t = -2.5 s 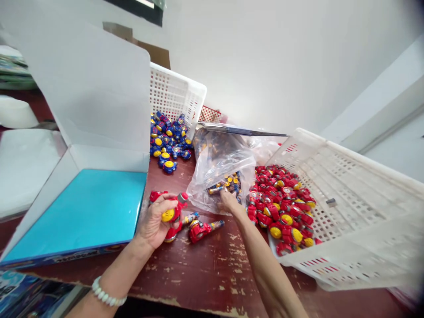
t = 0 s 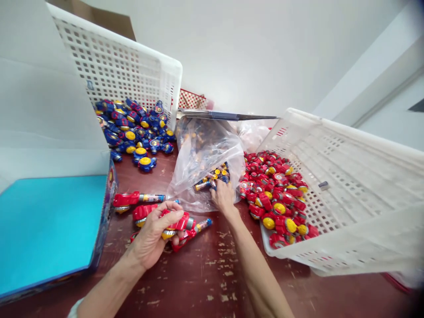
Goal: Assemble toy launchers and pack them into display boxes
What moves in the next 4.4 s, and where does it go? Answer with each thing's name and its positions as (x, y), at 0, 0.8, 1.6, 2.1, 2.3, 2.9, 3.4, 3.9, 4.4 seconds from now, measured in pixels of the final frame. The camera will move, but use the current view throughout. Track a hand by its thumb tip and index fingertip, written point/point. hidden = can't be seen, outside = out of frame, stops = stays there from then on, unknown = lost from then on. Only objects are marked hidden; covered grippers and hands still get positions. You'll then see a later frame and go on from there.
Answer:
red launcher body with yellow dial: (175, 223) (165, 238) (172, 229) (154, 213) (146, 206) (144, 212) stops
red launcher body with yellow dial: hidden hidden hidden hidden (262, 206) (183, 206) (174, 211) (179, 221) (178, 229)
blue printed handle tube: hidden (197, 236) (196, 233) (176, 215) (168, 207) hidden hidden hidden hidden
blue printed handle tube: hidden hidden hidden hidden hidden hidden (209, 190) (213, 221) (211, 235)
left hand: (184, 211)/(177, 210) (176, 221)/(169, 227) (183, 224)/(178, 225) unknown
right hand: (215, 189)/(215, 182) (199, 243)/(194, 231) (196, 238)/(191, 238) (243, 202)/(246, 192) (258, 200)/(263, 191) (195, 209)/(200, 190) (215, 190)/(215, 189) (221, 226)/(214, 216) (213, 243)/(205, 232)

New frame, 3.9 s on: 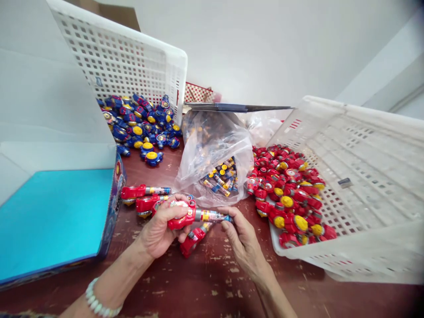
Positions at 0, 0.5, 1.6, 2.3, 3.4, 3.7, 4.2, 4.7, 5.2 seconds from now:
red launcher body with yellow dial: (182, 215) (179, 223) (182, 217) stops
red launcher body with yellow dial: hidden hidden hidden (220, 208) (178, 212) (178, 214) (177, 211) (174, 210) (173, 203)
blue printed handle tube: (215, 216) (213, 231) (210, 216) (196, 199) stops
blue printed handle tube: hidden hidden hidden hidden (209, 217) (211, 223) (205, 223) (199, 222) (196, 213)
left hand: (188, 208)/(186, 201) (191, 224)/(188, 212) (191, 216)/(189, 211) (212, 223)/(211, 199) (182, 199)/(177, 199) (188, 208)/(179, 206) (184, 204)/(178, 204) (182, 203)/(179, 202) (177, 198)/(175, 196)
right hand: (225, 222)/(218, 211) (216, 239)/(209, 227) (223, 209)/(220, 209) (222, 215)/(229, 196) (209, 222)/(207, 213) (209, 227)/(205, 218) (204, 222)/(200, 224) (201, 219)/(198, 227) (201, 214)/(196, 216)

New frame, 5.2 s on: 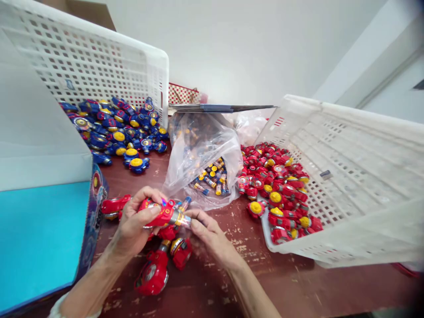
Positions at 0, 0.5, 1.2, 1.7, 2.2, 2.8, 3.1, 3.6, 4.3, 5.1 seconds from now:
red launcher body with yellow dial: (156, 214) (144, 199) (145, 190) stops
red launcher body with yellow dial: hidden hidden (174, 211) (146, 219) (158, 224) (159, 227) (158, 224) (161, 221) (159, 219) (140, 196)
blue printed handle tube: (185, 221) (169, 195) stops
blue printed handle tube: hidden hidden hidden (195, 199) (195, 227) (191, 229) (196, 227) (191, 225) (188, 219) (169, 192)
left hand: (161, 208)/(159, 206) (154, 196)/(150, 192) (181, 211)/(180, 202) (153, 208)/(154, 203) (173, 218)/(171, 216) (167, 214)/(165, 215) (174, 217)/(168, 216) (177, 215)/(170, 212) (175, 213)/(170, 211) (149, 197)/(148, 191)
right hand: (189, 222)/(185, 224) (236, 203)/(238, 191) (202, 196)/(202, 182) (195, 203)/(192, 196) (196, 231)/(190, 224) (194, 233)/(187, 227) (194, 225)/(190, 232) (199, 220)/(194, 228) (197, 214)/(195, 219) (240, 190)/(240, 179)

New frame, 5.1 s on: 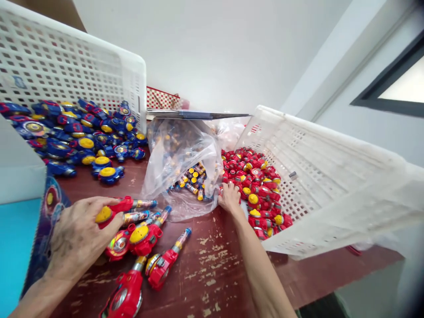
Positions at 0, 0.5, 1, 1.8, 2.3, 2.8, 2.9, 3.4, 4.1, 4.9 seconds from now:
red launcher body with yellow dial: (108, 213) (94, 220) stops
red launcher body with yellow dial: hidden (223, 204) (227, 206) (143, 236) (126, 232) (125, 244) (125, 246) (135, 256) (114, 229) (118, 235)
blue printed handle tube: (144, 204) (137, 217) (137, 217) (137, 217) hidden hidden hidden hidden hidden hidden
blue printed handle tube: hidden hidden hidden hidden (205, 199) (174, 239) (173, 240) (171, 250) (153, 214) (150, 215)
left hand: (120, 212)/(119, 205) (181, 237)/(179, 215) (181, 240)/(180, 221) (154, 219)/(148, 214) (139, 222)/(137, 212) (147, 229)/(140, 227) (149, 233)/(140, 230) (153, 244)/(149, 240) (135, 218)/(129, 213) (172, 247)/(173, 233)
right hand: (221, 196)/(221, 185) (217, 213)/(218, 198) (223, 212)/(228, 198) (202, 197)/(206, 189) (211, 205)/(210, 199) (173, 249)/(168, 234) (173, 250)/(168, 236) (172, 253)/(171, 256) (226, 207)/(222, 202) (172, 264)/(176, 232)

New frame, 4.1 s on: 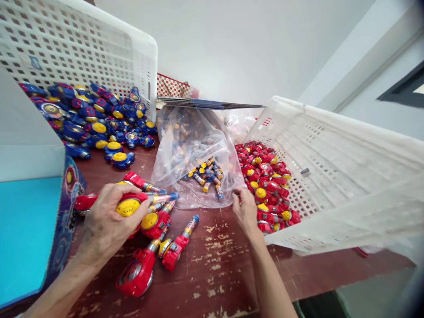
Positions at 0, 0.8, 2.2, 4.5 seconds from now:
red launcher body with yellow dial: hidden (171, 232) (161, 232) (111, 203)
blue printed handle tube: hidden hidden (198, 236) (141, 188)
left hand: (149, 201)/(144, 195) (185, 231)/(185, 218) (163, 222)/(166, 214) (129, 191)/(121, 178)
right hand: (234, 198)/(231, 193) (184, 246)/(188, 217) (195, 244)/(188, 231) (254, 212)/(253, 205)

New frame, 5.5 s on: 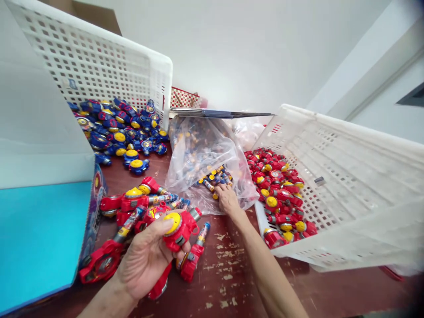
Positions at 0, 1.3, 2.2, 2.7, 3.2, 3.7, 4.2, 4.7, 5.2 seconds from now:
red launcher body with yellow dial: (178, 229) (168, 241) (162, 232) (142, 215) (133, 199) stops
red launcher body with yellow dial: hidden hidden hidden hidden (244, 217) (183, 245) (174, 244) (176, 247) (174, 239)
blue printed handle tube: hidden (203, 247) (194, 238) (175, 204) (162, 198) stops
blue printed handle tube: hidden hidden hidden hidden hidden hidden (217, 220) (218, 245) (214, 245)
left hand: (176, 222)/(179, 215) (185, 240)/(181, 237) (178, 232)/(173, 228) (165, 209)/(161, 202) (185, 228)/(180, 203) (184, 229)/(188, 222) (189, 232)/(185, 224) (196, 253)/(193, 249) (191, 248)/(189, 243)
right hand: (219, 194)/(212, 190) (202, 255)/(198, 251) (200, 238)/(195, 241) (241, 222)/(244, 210) (239, 224)/(235, 209) (222, 189)/(220, 184) (217, 217)/(217, 207) (215, 249)/(214, 242) (212, 249)/(212, 246)

